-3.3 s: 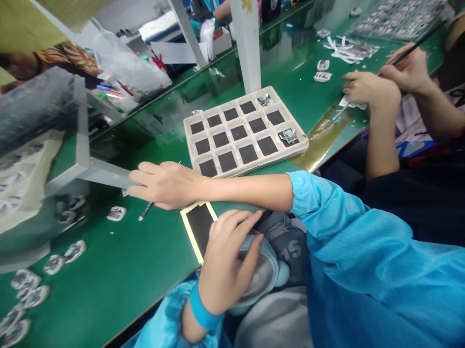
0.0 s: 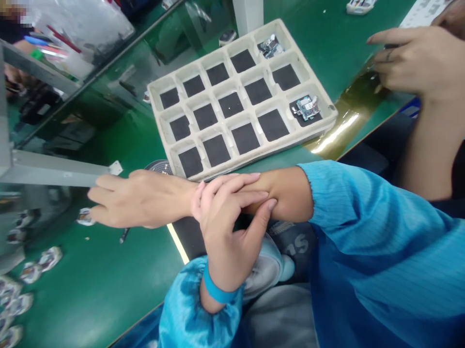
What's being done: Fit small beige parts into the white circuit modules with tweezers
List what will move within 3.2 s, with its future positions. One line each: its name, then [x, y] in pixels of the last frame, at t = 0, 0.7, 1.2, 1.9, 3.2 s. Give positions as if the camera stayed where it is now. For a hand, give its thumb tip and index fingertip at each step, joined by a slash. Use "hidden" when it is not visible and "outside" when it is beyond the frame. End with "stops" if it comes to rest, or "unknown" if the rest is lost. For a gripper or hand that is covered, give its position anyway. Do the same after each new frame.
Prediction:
left hand: [266, 198]/[266, 199] [267, 221]/[261, 211] [317, 300]/[319, 287] [305, 297]/[311, 289] [148, 268]/[159, 268]
right hand: [116, 204]/[116, 211] [114, 198]/[114, 212] [122, 204]/[125, 211] [107, 221]/[123, 210] [229, 72]/[236, 59]

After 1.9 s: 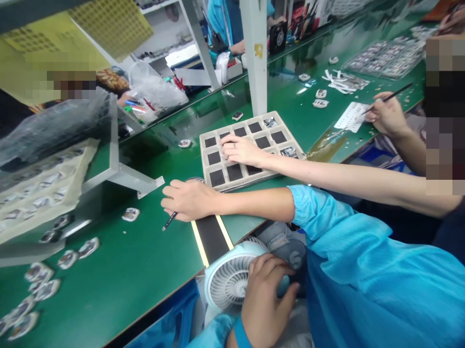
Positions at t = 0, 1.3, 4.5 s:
black tweezers: [171, 219] hidden [245, 130]
left hand: [293, 286]/[297, 277] [175, 253]/[178, 259] unknown
right hand: [168, 207]/[172, 204] [247, 131]/[252, 125] [245, 131]/[247, 131]

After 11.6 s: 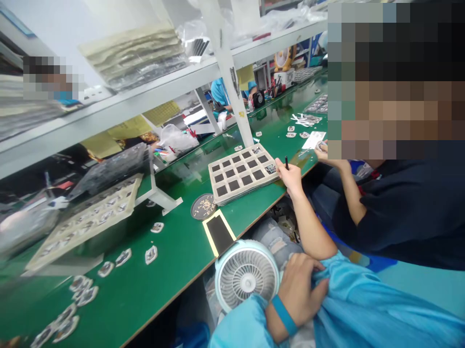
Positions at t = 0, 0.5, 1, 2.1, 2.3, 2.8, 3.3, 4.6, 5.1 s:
black tweezers: [286, 163] [287, 164] [266, 171] [259, 185] [262, 185] [262, 182] [258, 182] [259, 197] [260, 194]
left hand: [329, 287]/[327, 273] [331, 278]/[327, 265] [333, 282]/[336, 274] [353, 285]/[352, 261] [345, 270]/[340, 260] [355, 261]/[364, 267] [337, 257]/[342, 267] [276, 245]/[273, 235] [147, 216]/[142, 217]
right hand: [276, 159]/[277, 171] [275, 161]/[279, 173] [256, 171]/[262, 182] [250, 185]/[258, 193] [249, 185]/[257, 193] [248, 185]/[255, 191] [248, 186]/[253, 193] [251, 199]/[259, 203] [253, 197]/[259, 201]

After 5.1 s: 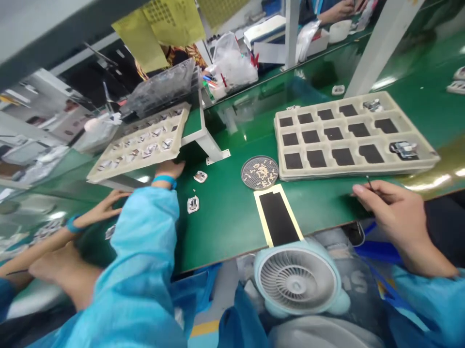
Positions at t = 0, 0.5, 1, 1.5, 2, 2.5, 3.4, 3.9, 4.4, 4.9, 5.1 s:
black tweezers: [369, 186] [322, 178] [294, 171] [294, 176] [293, 175] [294, 185] [295, 182] [294, 182] [292, 189] [293, 185] [293, 184]
right hand: [352, 187]/[354, 194] [310, 164]/[311, 188] [279, 181]/[281, 176] [281, 184]/[280, 179] [280, 182]/[281, 180] [280, 193]/[280, 188] [282, 189]/[279, 184] [283, 190]/[277, 185] [279, 202]/[274, 195] [280, 196]/[282, 193] [281, 195]/[285, 190]

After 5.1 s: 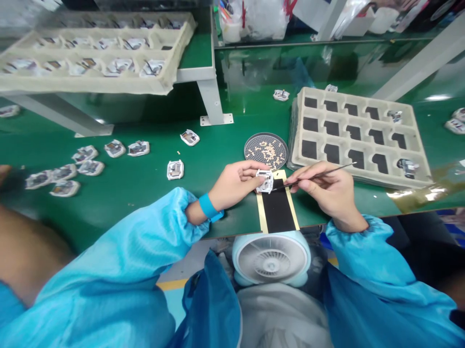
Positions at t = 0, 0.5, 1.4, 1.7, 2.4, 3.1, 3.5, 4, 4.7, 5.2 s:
black tweezers: [316, 176] [311, 176] [427, 106] [422, 103] [302, 172] [287, 168] [286, 168] [285, 168] [285, 167] [289, 166]
white circuit module: [264, 181] [265, 180] [262, 177] [259, 172] [263, 171] [265, 170] [265, 169] [263, 170] [264, 171] [266, 173]
small dark circuit board: [395, 117] [395, 117] hidden hidden [280, 176] [269, 171] [268, 170] [266, 169] [265, 171] [265, 174]
left hand: [269, 180]/[270, 169] [266, 187]/[271, 170] [274, 175]/[264, 168] [260, 164]/[263, 163] [261, 186]/[268, 158] [270, 185]/[269, 157] [270, 183]/[269, 156] [269, 181]/[269, 157] [268, 181]/[269, 158] [265, 173]/[271, 159]
right hand: [298, 184]/[301, 180] [291, 185]/[293, 180] [403, 114]/[410, 116] [398, 116]/[411, 118] [288, 178]/[287, 167] [273, 177]/[286, 168] [272, 176]/[285, 167] [272, 173]/[284, 167] [271, 174]/[283, 168] [272, 174]/[276, 164]

